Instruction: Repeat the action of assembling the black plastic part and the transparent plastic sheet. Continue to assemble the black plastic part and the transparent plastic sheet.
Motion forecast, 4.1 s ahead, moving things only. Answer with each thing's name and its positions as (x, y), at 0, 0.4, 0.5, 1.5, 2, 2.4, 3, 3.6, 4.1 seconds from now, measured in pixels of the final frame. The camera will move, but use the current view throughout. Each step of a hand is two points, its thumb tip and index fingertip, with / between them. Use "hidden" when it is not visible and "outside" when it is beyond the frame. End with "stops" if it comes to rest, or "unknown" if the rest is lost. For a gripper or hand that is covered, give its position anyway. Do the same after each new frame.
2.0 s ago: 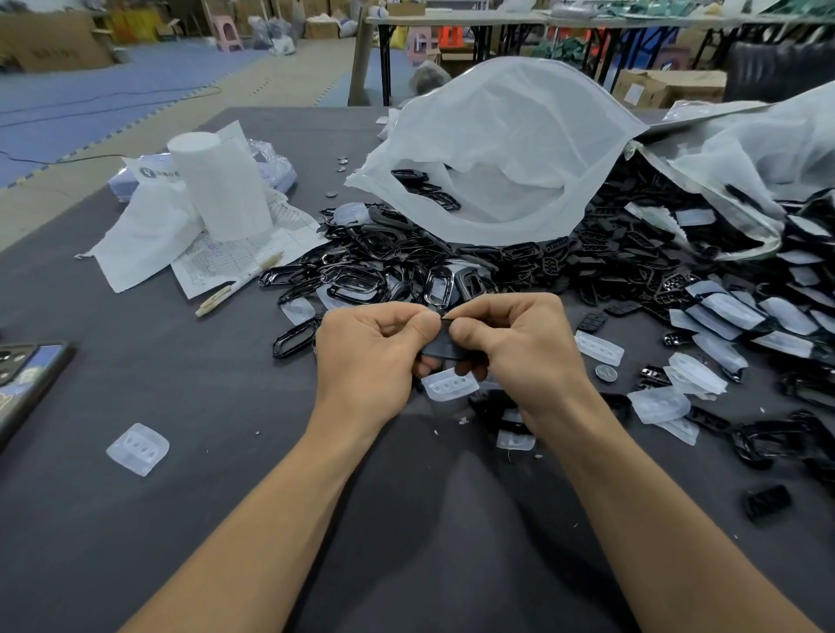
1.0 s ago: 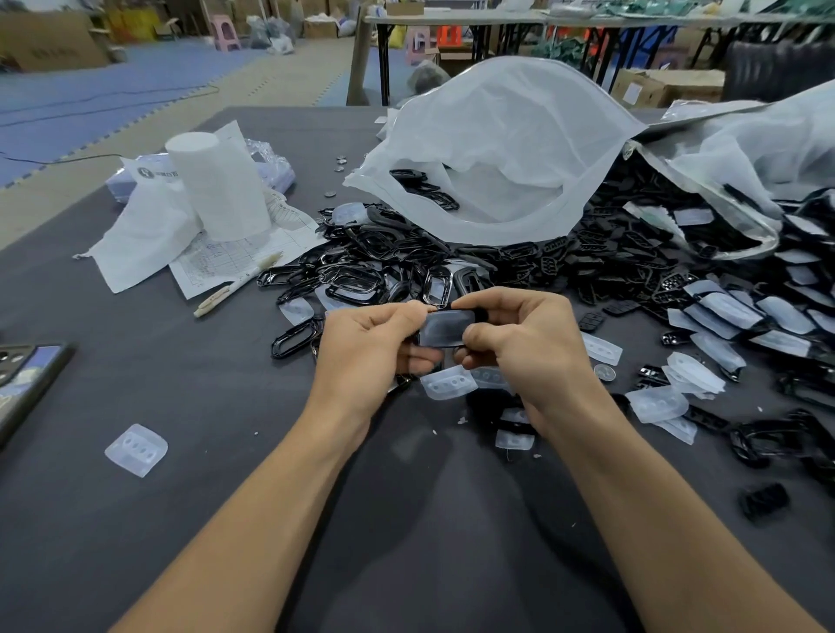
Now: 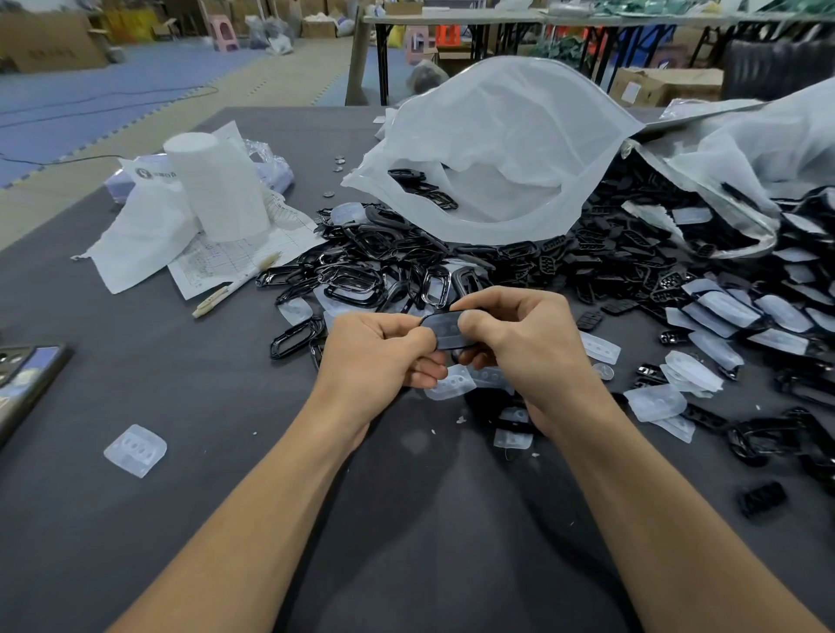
black key fob shell with translucent pad: (450, 330) (449, 336) (447, 337) (671, 293) (700, 295) (724, 297) stops
black plastic frame: hidden hidden hidden hidden hidden hidden (381, 331) (416, 285) (400, 280)
small black button insert: (590, 320) (590, 320) (590, 320) (590, 320) (590, 320) (588, 315) (428, 321) (428, 309) (459, 301)
left hand: (427, 345)/(448, 348) (423, 347)/(442, 323) (421, 346)/(438, 323) (429, 329)/(445, 321) (408, 331)/(425, 303) (400, 345)/(402, 307) (383, 335)/(365, 267) (395, 300)/(413, 290) (384, 311)/(398, 293)
right hand: (467, 323)/(452, 314) (458, 321)/(452, 325) (454, 321)/(452, 325) (664, 320)/(658, 287) (634, 304)/(611, 291) (600, 310)/(578, 307) (441, 332)/(428, 317) (439, 330)/(439, 308) (464, 315)/(460, 297)

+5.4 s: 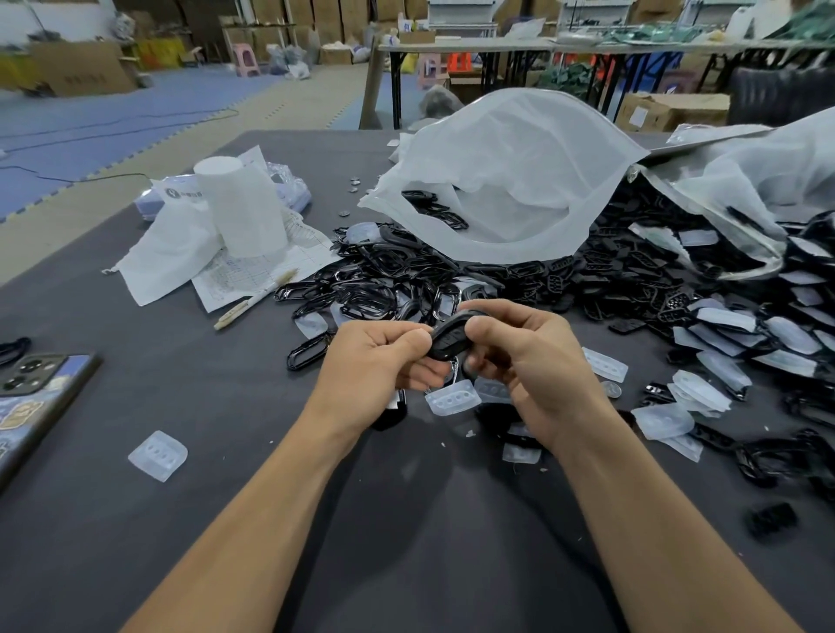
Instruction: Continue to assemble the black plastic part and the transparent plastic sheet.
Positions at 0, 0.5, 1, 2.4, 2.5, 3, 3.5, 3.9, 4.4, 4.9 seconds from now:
black plastic frame: (453, 335) (453, 332) (462, 322) (402, 342) (407, 343) (421, 346) (440, 345) stops
small black button insert: (454, 335) (454, 331) (462, 321) (403, 340) (408, 342) hidden hidden hidden hidden hidden
translucent plastic sheet: (453, 398) (453, 398) (453, 398) (445, 355) (467, 324) (437, 347) (442, 341) (447, 337) stops
left hand: (420, 336)/(440, 336) (442, 354)/(451, 347) (391, 301)/(433, 330) (402, 331)/(421, 338) (409, 335)/(426, 338) (439, 329)/(446, 331) (449, 331)/(463, 329) (442, 341)/(472, 329) (447, 353)/(471, 336) (443, 352)/(464, 334)
right hand: (462, 331)/(456, 314) (463, 328)/(456, 311) (473, 328)/(473, 306) (445, 351)/(439, 347) (463, 319)/(458, 314) (434, 337)/(440, 336) (435, 327)/(444, 332) (446, 320)/(458, 336) (446, 325)/(461, 338) (448, 331)/(453, 327)

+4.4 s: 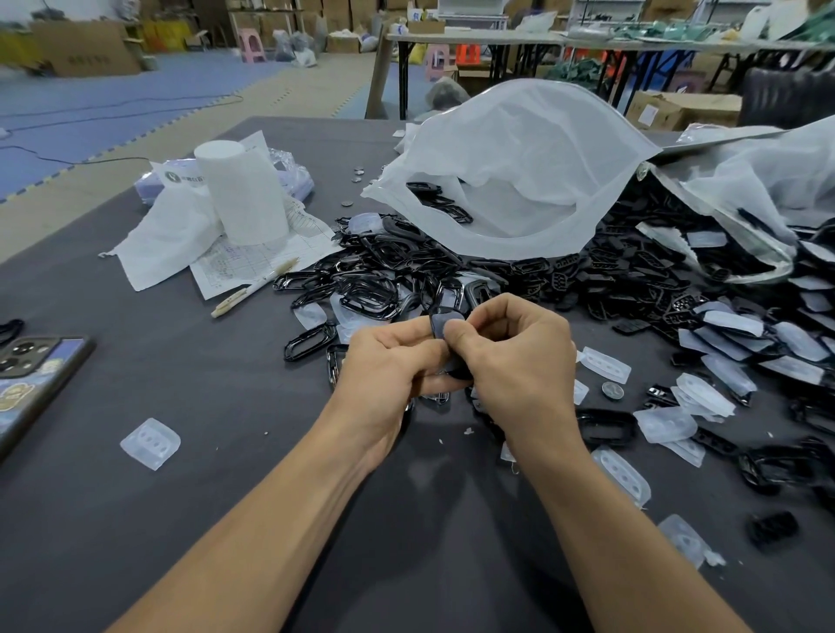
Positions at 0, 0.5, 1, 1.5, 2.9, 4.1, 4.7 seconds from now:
translucent plastic sheet: (446, 328) (445, 330) (446, 346) (445, 348) (445, 354) (436, 339) (437, 345)
left hand: (448, 349)/(474, 333) (444, 348)/(467, 331) (435, 330)/(441, 332) (431, 333)/(441, 338) (432, 338)/(443, 336) (417, 326)/(431, 325) (421, 332)/(433, 327)
right hand: (448, 321)/(463, 334) (451, 327)/(455, 323) (449, 333)/(450, 327) (449, 342)/(450, 340) (442, 347)/(442, 345) (439, 338)/(427, 325) (440, 342)/(426, 323)

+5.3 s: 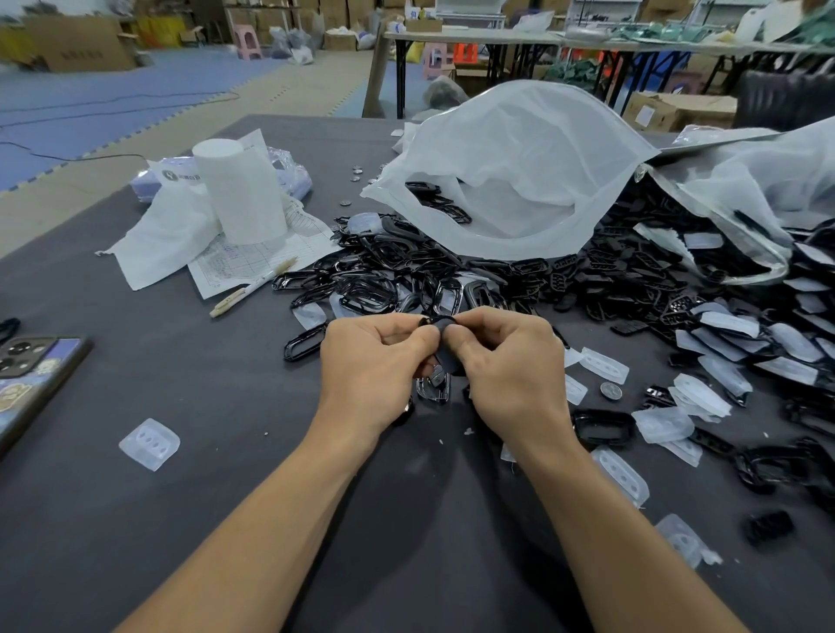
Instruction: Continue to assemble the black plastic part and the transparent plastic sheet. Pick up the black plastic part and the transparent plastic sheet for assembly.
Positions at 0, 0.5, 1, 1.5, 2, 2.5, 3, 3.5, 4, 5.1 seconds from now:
black plastic frame: (446, 345) (451, 356) (455, 342) (451, 334) (450, 340) (453, 340) (453, 341) (454, 344) (687, 324) (696, 347)
translucent plastic sheet: (446, 345) (451, 356) (452, 341) (448, 332) (450, 340) (451, 340) (452, 341) (454, 344) (685, 323) (696, 346)
left hand: (439, 328)/(448, 318) (430, 349)/(445, 342) (427, 341)/(439, 335) (425, 336)/(439, 333) (431, 326)/(448, 322) (435, 341)/(450, 337) (427, 356)/(444, 339) (425, 358)/(442, 343) (425, 339)/(432, 317) (432, 365)/(394, 280)
right hand: (446, 324)/(442, 329) (445, 337)/(436, 333) (441, 338)/(441, 331) (460, 336)/(455, 321) (470, 324)/(446, 327) (465, 343)/(447, 326) (473, 338)/(450, 326) (452, 363)/(440, 316) (679, 348)/(668, 308) (550, 307)/(567, 316)

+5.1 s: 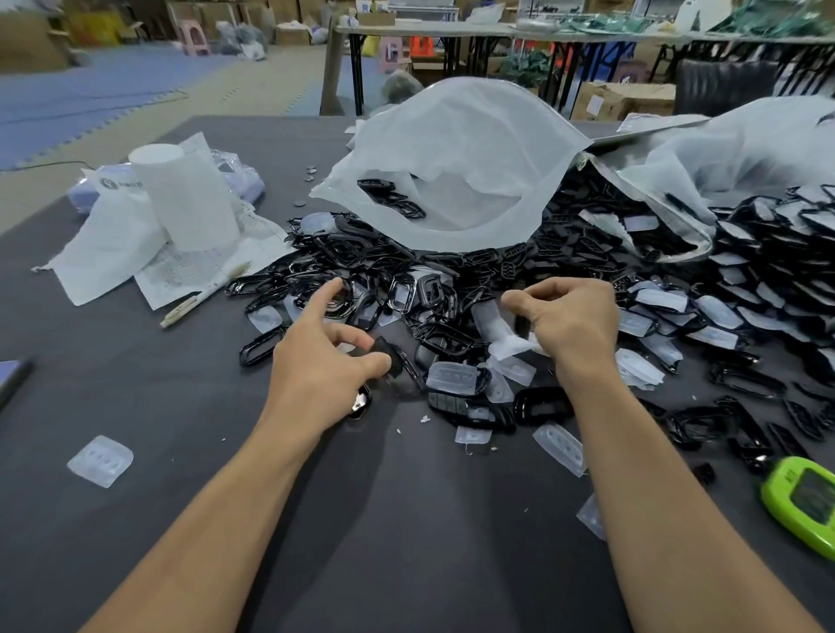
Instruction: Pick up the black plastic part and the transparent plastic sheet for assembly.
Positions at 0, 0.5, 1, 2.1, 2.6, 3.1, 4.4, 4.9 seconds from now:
black plastic frame: (404, 369) (395, 372) (389, 375) (398, 341) (399, 343) (389, 335) (379, 338) (393, 351)
small black button insert: (522, 325) (452, 318) (426, 310) (407, 331) (400, 337) (389, 330) (382, 338) (395, 351)
translucent plastic sheet: (491, 320) hidden hidden hidden hidden hidden (485, 319) (441, 304)
left hand: (387, 358)/(345, 278) (374, 335)/(383, 309) (389, 371)/(412, 338) (394, 333)/(391, 321) (403, 335)/(400, 312) (393, 337)/(388, 315) (374, 335)/(381, 324) (387, 343)/(396, 330)
right hand: (497, 295)/(512, 302) (446, 301)/(443, 312) (445, 318)/(431, 306) (410, 333)/(401, 320) (402, 349)/(394, 329) (399, 340)/(397, 339) (482, 318)/(490, 313) (444, 310)/(444, 314)

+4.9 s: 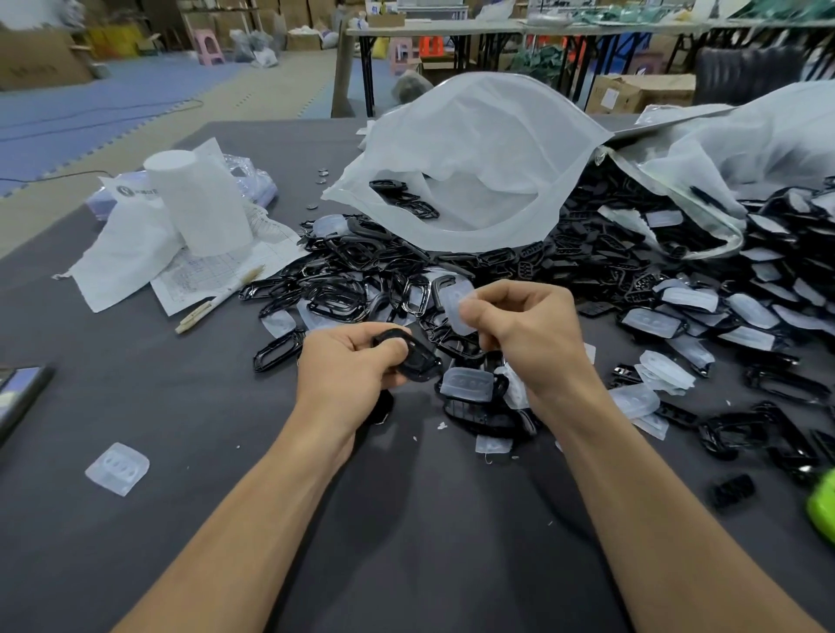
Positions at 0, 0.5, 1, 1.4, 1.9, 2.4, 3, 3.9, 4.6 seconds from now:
black plastic frame: (408, 355) (413, 354) (405, 348) (414, 343) (412, 342) (415, 349) (422, 358) (425, 348) (423, 348)
translucent plastic sheet: (458, 307) (453, 325) (406, 334) (416, 344) (421, 344) (425, 362) (421, 359) (424, 348) (422, 348)
left hand: (403, 347)/(412, 333) (408, 345)/(418, 330) (405, 343)/(414, 323) (394, 326)/(424, 321) (387, 330)/(418, 328) (394, 334)/(426, 331) (399, 337)/(430, 339) (407, 349)/(424, 330) (405, 340)/(411, 334)
right hand: (461, 313)/(462, 317) (453, 315)/(449, 303) (407, 344)/(410, 344) (414, 332)/(417, 318) (422, 335)/(423, 333) (421, 346)/(417, 342) (415, 344)/(417, 345) (429, 340)/(428, 333) (435, 343)/(424, 340)

